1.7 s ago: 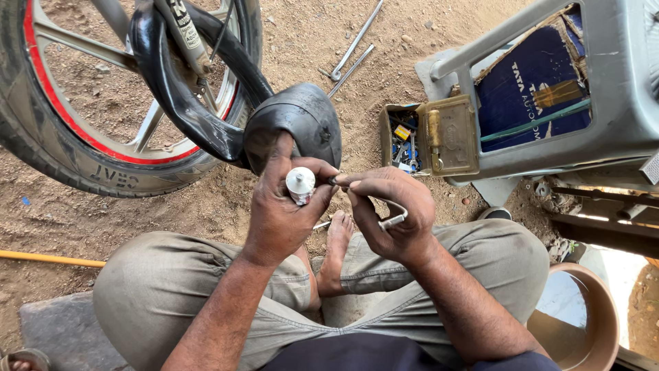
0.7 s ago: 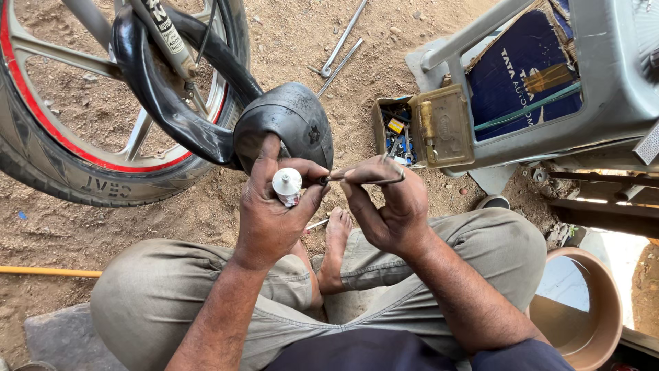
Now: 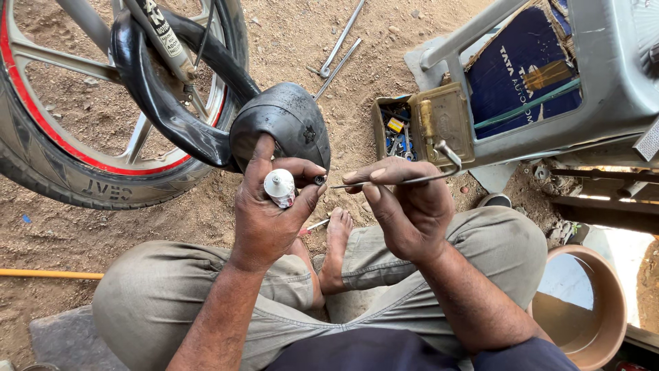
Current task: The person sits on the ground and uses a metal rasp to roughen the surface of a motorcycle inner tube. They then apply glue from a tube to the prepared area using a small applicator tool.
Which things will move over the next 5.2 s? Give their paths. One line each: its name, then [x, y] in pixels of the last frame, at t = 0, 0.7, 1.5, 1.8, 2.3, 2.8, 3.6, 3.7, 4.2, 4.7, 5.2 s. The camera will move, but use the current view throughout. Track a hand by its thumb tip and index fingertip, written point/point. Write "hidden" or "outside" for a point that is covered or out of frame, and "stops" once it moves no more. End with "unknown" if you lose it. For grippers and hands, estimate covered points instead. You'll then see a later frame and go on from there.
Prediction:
bent metal rod: [404, 181] [370, 207] [375, 200] [367, 194] [375, 173] [367, 176] [378, 168] [378, 163] [381, 155] [365, 156] [381, 151]
right hand: [373, 188]/[380, 176] [342, 190]/[345, 184] [344, 197]/[343, 193] [345, 191]/[348, 185] [354, 180]/[357, 169] [350, 185]/[354, 170] [351, 177]/[352, 168] [354, 173]/[356, 166] [358, 163]/[358, 162] [361, 161]/[360, 166] [373, 155]/[365, 151]

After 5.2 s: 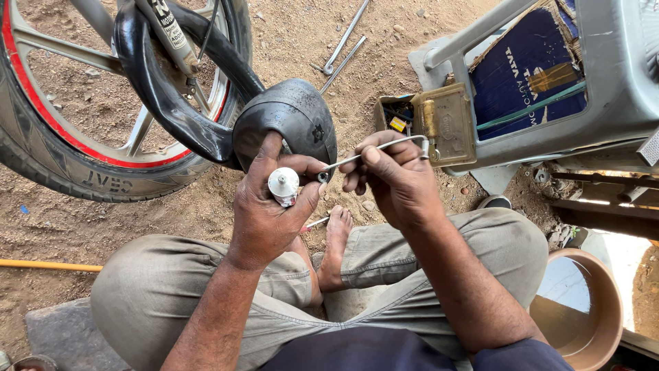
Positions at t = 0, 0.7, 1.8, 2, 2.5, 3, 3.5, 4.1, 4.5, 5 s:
white glue tube: [284, 184] [290, 187] [284, 184] [273, 181] [274, 184] [284, 185] [291, 187] [294, 187] [299, 188] [299, 190]
bent metal rod: [381, 147] [382, 148] [385, 159] [394, 151] [372, 157] [390, 154] [382, 189] [380, 192] [377, 190] [387, 166]
small black cap: [323, 177] [325, 181] [322, 176] [316, 172] [307, 172] [316, 177] [321, 181] stops
left hand: [317, 187]/[279, 125] [320, 189]/[287, 128] [317, 185]/[280, 124] [314, 184]/[273, 124] [310, 183]/[277, 127] [314, 186]/[280, 125] [320, 189]/[289, 131] stops
right hand: [373, 152]/[364, 148] [363, 150]/[364, 155] [364, 167]/[363, 153] [372, 158]/[370, 146] [358, 166]/[351, 155] [377, 160]/[368, 153] [344, 188]/[345, 179] [343, 187]/[345, 181] [342, 189]/[345, 180] [367, 168]/[357, 166]

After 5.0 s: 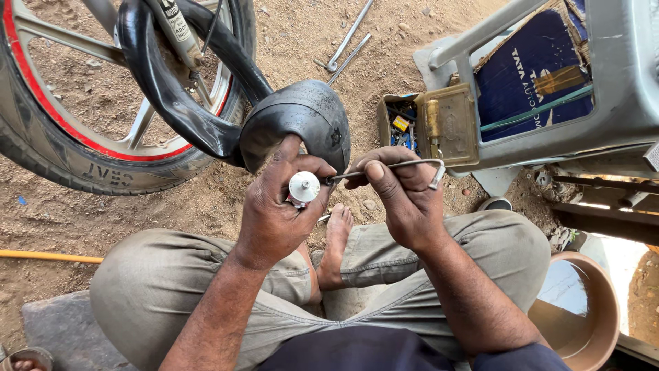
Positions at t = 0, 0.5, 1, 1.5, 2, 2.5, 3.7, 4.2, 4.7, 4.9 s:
bent metal rod: [393, 166] [383, 194] [391, 169] [386, 192] [385, 188] [396, 165] [378, 198] [381, 200] [380, 206] [383, 190]
right hand: [373, 167]/[363, 165] [349, 189]/[354, 180] [367, 170]/[358, 167] [354, 188]/[354, 183] [354, 185]/[354, 179] [378, 167]/[368, 166] [348, 192]/[352, 186] [349, 190]/[350, 184] [343, 195]/[347, 189] [352, 183]/[350, 179]

